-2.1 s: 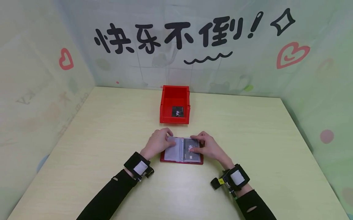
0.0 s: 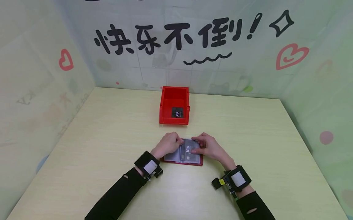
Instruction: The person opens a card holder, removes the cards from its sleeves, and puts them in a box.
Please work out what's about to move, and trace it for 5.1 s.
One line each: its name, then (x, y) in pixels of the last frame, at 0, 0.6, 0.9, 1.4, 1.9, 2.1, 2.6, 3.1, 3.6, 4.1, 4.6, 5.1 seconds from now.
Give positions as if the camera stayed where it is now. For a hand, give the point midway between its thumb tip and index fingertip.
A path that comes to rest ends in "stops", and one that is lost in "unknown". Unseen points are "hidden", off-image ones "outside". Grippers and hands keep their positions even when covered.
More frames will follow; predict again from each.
black VIP card: (190, 151) (189, 150) (188, 149) (184, 149) (179, 148) (176, 145) (175, 139) (176, 119) (177, 109) (177, 108) (179, 110) (181, 111)
left hand: (180, 143) (181, 146) (180, 144) (177, 143) (175, 141) (174, 138) (172, 130) (172, 115) (172, 105) (174, 105) (175, 107) (176, 111)

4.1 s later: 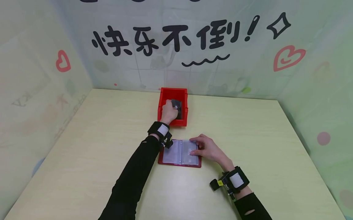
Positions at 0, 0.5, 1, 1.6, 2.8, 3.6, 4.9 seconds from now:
left hand: (173, 106) (173, 109) (175, 113) (176, 115) (177, 145) (179, 144) (169, 141)

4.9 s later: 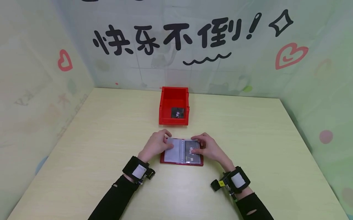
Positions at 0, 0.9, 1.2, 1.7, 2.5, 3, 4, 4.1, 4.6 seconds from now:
left hand: (171, 140) (181, 143) (181, 142) (181, 142) (182, 140) (183, 140) (182, 143) stops

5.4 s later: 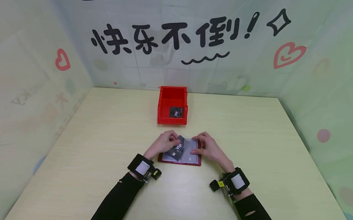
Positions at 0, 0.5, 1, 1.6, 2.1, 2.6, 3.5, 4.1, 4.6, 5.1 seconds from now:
black VIP card: (178, 148) (175, 146) (173, 139) (174, 125) (175, 111) (176, 108) (178, 112) (180, 112) (177, 112) (177, 112)
left hand: (177, 140) (175, 137) (170, 130) (170, 117) (170, 106) (172, 103) (174, 110) (175, 112) (179, 117) (178, 143)

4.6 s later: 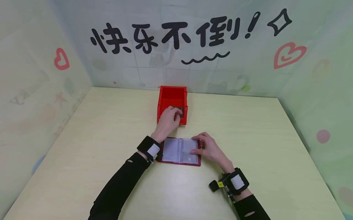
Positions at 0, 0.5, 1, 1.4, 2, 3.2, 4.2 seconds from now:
left hand: (178, 117) (178, 143) (177, 143) (174, 139) (170, 139) (179, 142) (180, 142)
right hand: (188, 144) (189, 143) (188, 139) (181, 143) (188, 144) stops

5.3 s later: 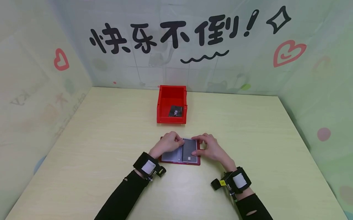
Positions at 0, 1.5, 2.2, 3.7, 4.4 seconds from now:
plain black card: (189, 150) (182, 149) (175, 146) (175, 113) (175, 108)
left hand: (180, 142) (177, 145) (175, 138) (171, 108) (171, 105)

